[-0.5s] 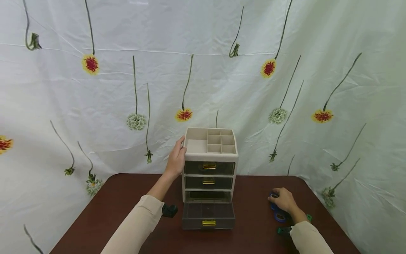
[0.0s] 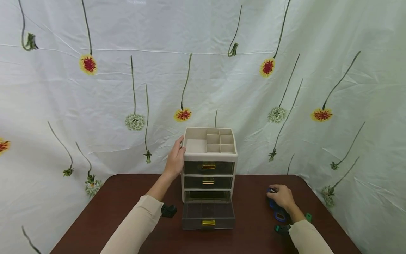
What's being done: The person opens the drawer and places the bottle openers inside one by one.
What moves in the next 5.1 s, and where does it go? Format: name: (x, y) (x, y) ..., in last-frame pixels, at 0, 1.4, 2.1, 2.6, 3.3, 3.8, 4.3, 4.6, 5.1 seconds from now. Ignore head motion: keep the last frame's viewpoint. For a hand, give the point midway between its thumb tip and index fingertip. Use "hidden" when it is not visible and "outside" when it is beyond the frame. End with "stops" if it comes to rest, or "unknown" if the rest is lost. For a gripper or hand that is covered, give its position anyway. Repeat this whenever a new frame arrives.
blue bottle opener: (271, 197) (252, 192) (215, 199) (196, 200) (194, 211) stops
right hand: (259, 190) (237, 186) (201, 196) (184, 196) (185, 194) (207, 195) (243, 192) (255, 195) (263, 204)

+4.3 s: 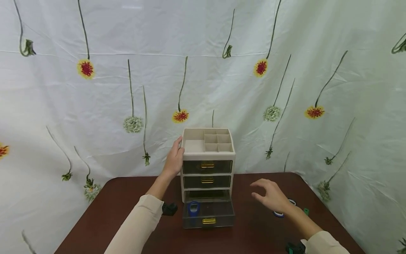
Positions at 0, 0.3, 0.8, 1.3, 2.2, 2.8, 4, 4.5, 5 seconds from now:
blue bottle opener: (278, 213) (278, 213) (278, 213) (277, 209) (269, 204) (262, 195) (212, 205) (206, 205) (206, 209)
right hand: (241, 189) (252, 192) (261, 201) (264, 210) (257, 206) (248, 196) (200, 207) (193, 207) (194, 204)

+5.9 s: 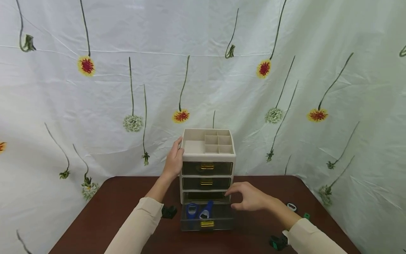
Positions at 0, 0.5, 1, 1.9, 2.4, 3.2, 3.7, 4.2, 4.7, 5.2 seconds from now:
black bottle opener: (291, 208) (291, 208) (291, 208) (291, 208) (290, 210) (287, 209) (280, 200) (271, 195) (254, 192) (235, 196)
right hand: (220, 200) (244, 198) (259, 196) (276, 200) (275, 203) (275, 202) (266, 196) (256, 191) (238, 187) (220, 192)

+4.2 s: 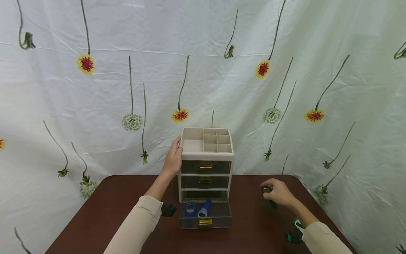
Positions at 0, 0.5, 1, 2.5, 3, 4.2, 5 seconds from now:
black bottle opener: (268, 194) (252, 191) (233, 194) (217, 209) stops
green bottle opener: (299, 224) (299, 224) (299, 224) (299, 224) (299, 224) (299, 222) (293, 218)
right hand: (253, 190) (236, 186) (218, 191) (215, 191) (233, 190) (279, 214) (279, 218)

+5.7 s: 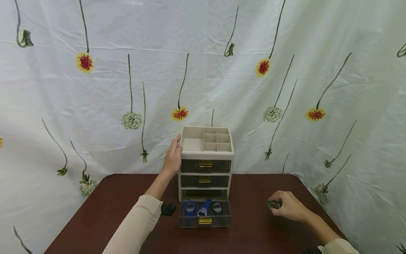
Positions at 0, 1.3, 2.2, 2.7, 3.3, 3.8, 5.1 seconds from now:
translucent drawer with gold handle: (205, 214) (205, 214) (205, 214) (205, 214) (205, 214) (205, 214) (205, 204)
green bottle opener: (274, 205) (216, 199) (213, 212) (211, 213) (211, 213) (211, 213) hidden
right hand: (260, 205) (202, 198) (199, 197) (202, 208) (199, 222) (198, 219) (198, 209)

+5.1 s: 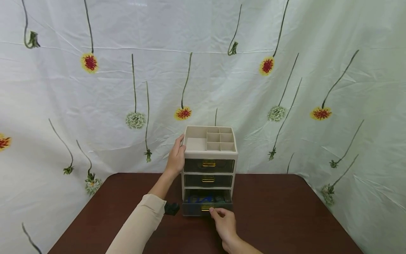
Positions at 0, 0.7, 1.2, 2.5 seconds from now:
translucent drawer with gold handle: (208, 204) (208, 203) (208, 201) (207, 194)
right hand: (201, 208) (201, 207) (201, 205) (201, 195)

